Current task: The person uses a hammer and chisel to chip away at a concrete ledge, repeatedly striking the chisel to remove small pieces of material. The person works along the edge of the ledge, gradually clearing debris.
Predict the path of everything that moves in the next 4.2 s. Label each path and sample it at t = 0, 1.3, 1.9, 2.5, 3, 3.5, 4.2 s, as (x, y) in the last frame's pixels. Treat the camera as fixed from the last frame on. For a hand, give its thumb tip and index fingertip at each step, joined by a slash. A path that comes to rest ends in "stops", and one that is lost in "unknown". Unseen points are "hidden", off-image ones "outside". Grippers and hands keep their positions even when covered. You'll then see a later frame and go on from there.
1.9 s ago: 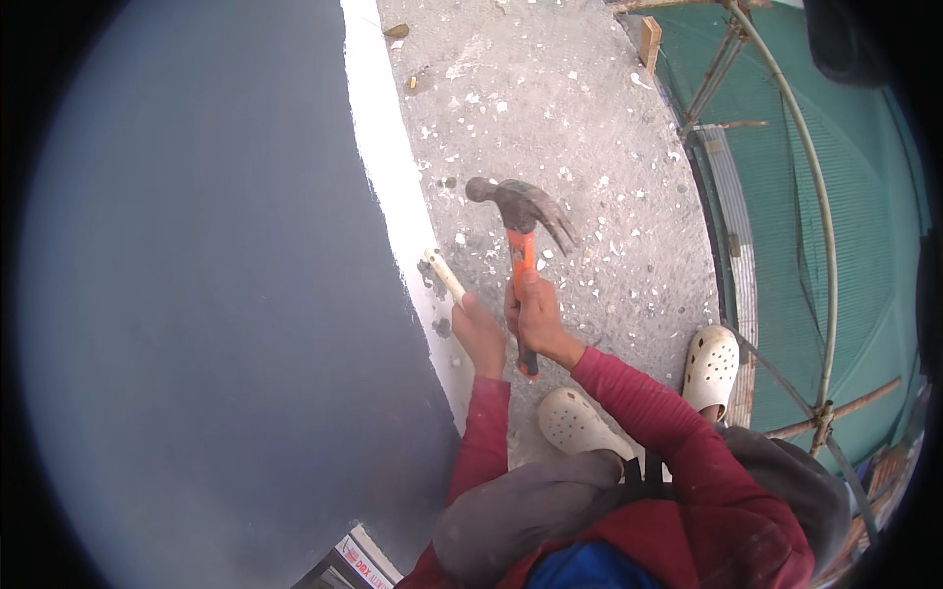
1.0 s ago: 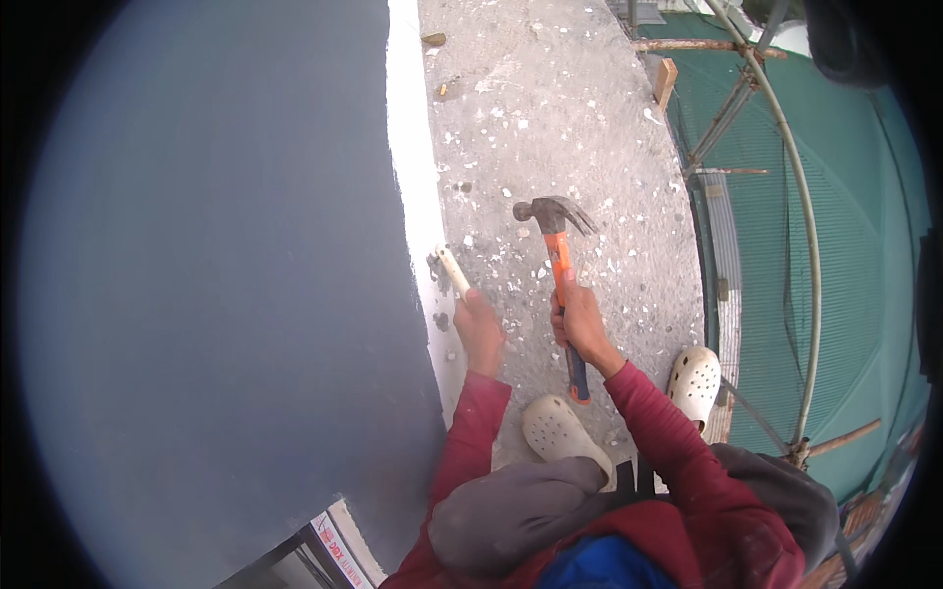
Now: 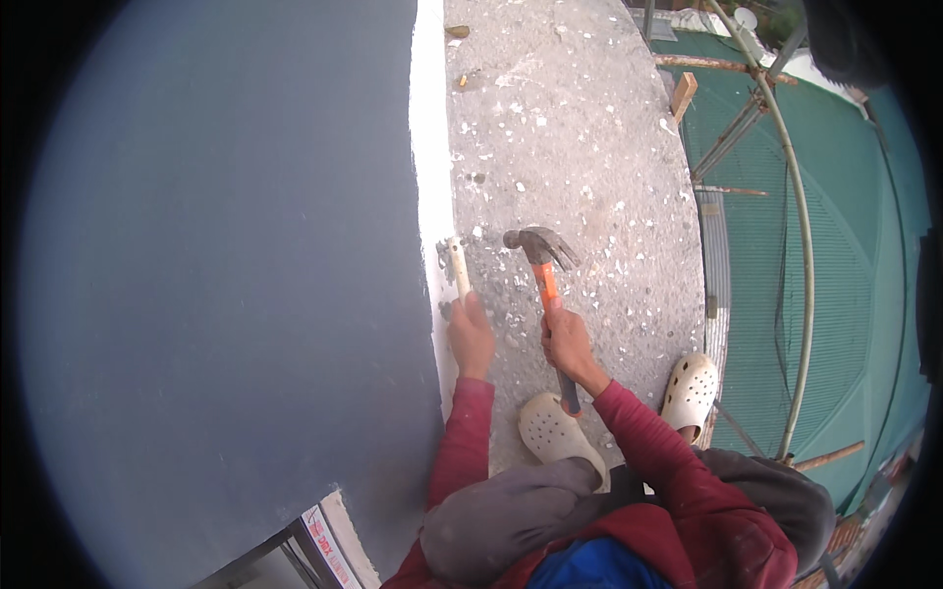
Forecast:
claw hammer with orange handle: (550, 294) (535, 270) (517, 280) (540, 269) (529, 275) (553, 269) (548, 262)
right hand: (552, 300)/(551, 333) (537, 275)/(530, 316) (529, 280)/(527, 322) (542, 287)/(533, 318) (543, 271)/(532, 316) (560, 274)/(539, 312) (540, 273)/(531, 314)

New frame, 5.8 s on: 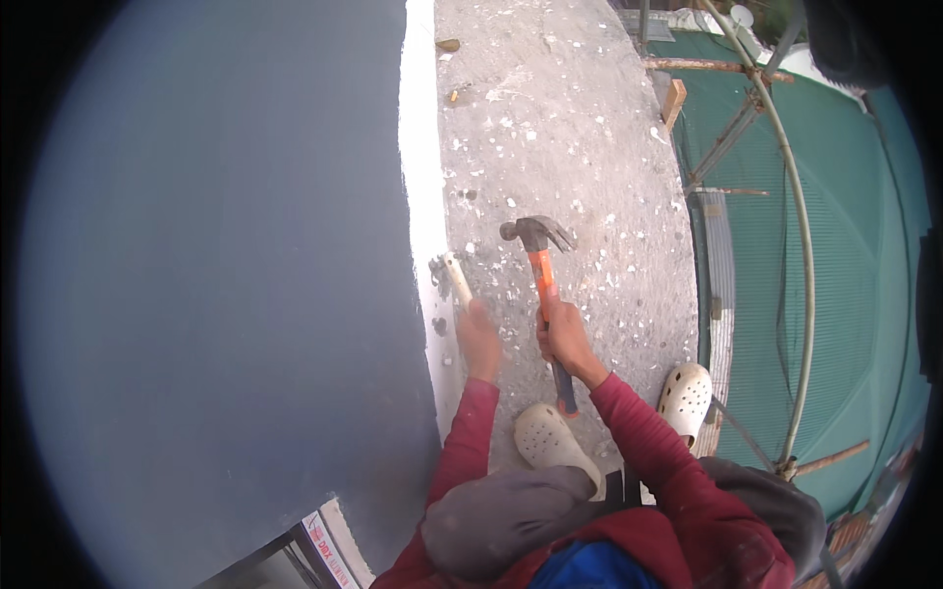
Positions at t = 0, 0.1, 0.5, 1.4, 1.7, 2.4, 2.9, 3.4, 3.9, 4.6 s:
claw hammer with orange handle: (545, 286) (544, 287) (494, 290) (531, 258) (512, 270) (514, 265) (527, 257) (500, 296) (519, 245) (542, 271)
cream-colored stick-shaped chisel tool: (460, 283) (458, 285) (454, 278) (452, 280) (451, 281) (452, 279) (450, 279) (448, 281) (453, 276) (484, 325)
left hand: (476, 304)/(482, 315) (474, 307)/(479, 320) (468, 299)/(482, 315) (466, 297)/(480, 311) (465, 300)/(480, 315) (464, 297)/(478, 311) (464, 301)/(483, 317) (462, 297)/(481, 312) (465, 292)/(488, 303) (489, 353)/(497, 366)
right hand: (554, 286)/(548, 325) (551, 287)/(547, 327) (507, 291)/(512, 322) (535, 262)/(527, 306) (515, 271)/(514, 313) (521, 268)/(517, 309) (526, 265)/(513, 311) (500, 289)/(509, 328) (519, 251)/(555, 277) (548, 286)/(561, 286)

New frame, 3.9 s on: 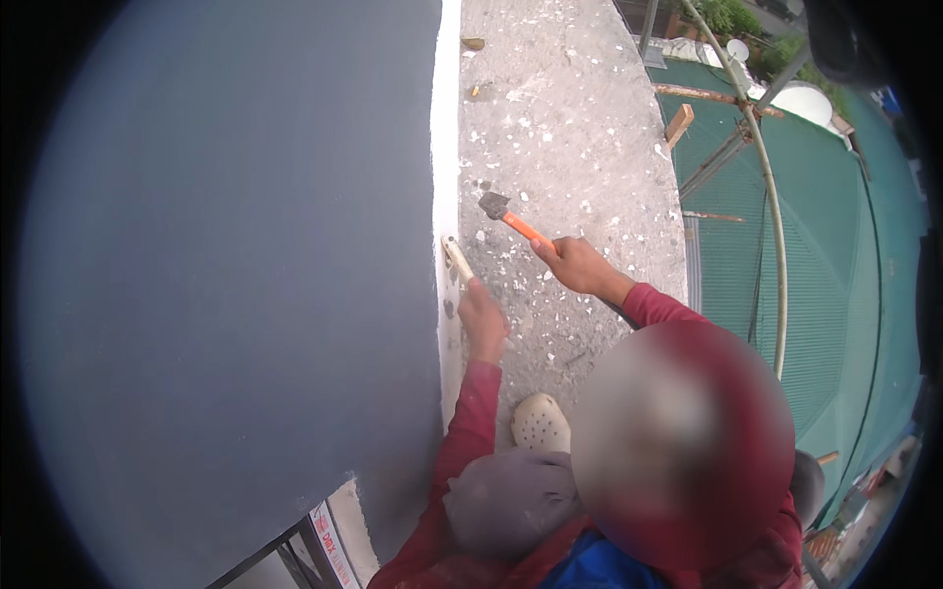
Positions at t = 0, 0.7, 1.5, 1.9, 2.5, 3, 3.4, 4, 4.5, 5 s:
claw hammer with orange handle: (533, 239) (549, 267) (537, 267) (535, 270) (540, 269) (528, 253) (533, 243) (510, 258) (536, 243) (529, 239)
cream-colored stick-shaped chisel tool: (461, 265) (487, 316) (472, 324) (482, 313) (458, 282) stops
left hand: (473, 281)/(493, 295) (492, 343)/(498, 359) (473, 343)/(461, 346) (489, 333)/(483, 351) (468, 302)/(469, 322) (470, 293)/(478, 313) (469, 291)/(478, 309) stops
right hand: (536, 243)/(563, 273) (555, 281)/(565, 283) (523, 309)/(514, 284) (552, 290)/(545, 268) (548, 271)/(544, 289) (536, 246)/(536, 288) (537, 237)/(536, 279) (525, 240)/(530, 282) (544, 232)/(543, 274) (536, 241)/(536, 283)

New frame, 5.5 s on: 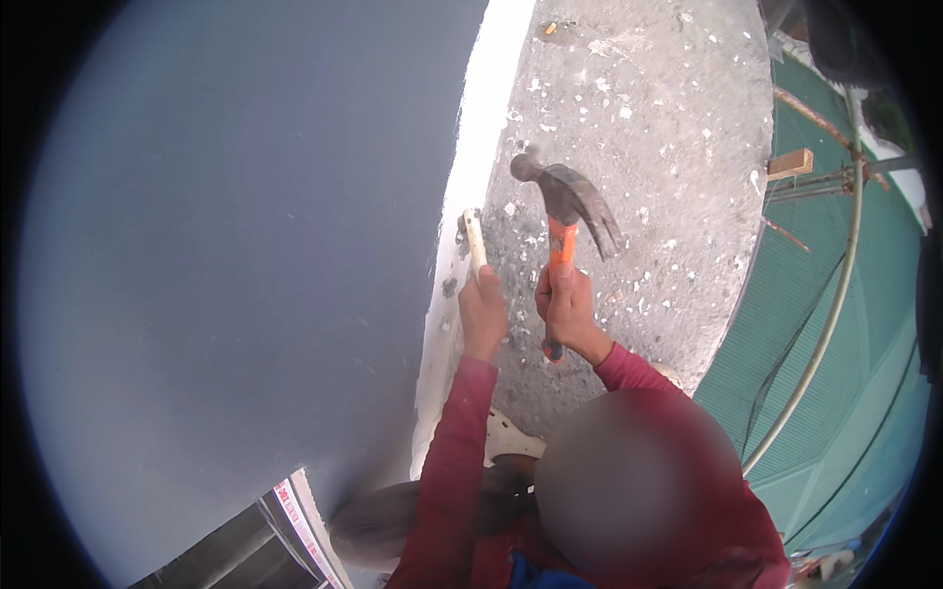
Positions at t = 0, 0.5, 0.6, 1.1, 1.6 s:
claw hammer with orange handle: (561, 247) (538, 253) (550, 246) (591, 257) (575, 271)
cream-colored stick-shaped chisel tool: (477, 244) (475, 245) (476, 245) (504, 263) (486, 246)
left hand: (485, 268)/(497, 286) (483, 266)/(496, 283) (484, 268)/(496, 285) (505, 286)/(497, 299) (491, 269)/(487, 287)
right hand: (567, 252)/(553, 287) (541, 250)/(543, 296) (556, 251)/(550, 295) (600, 255)/(586, 296) (567, 277)/(551, 310)

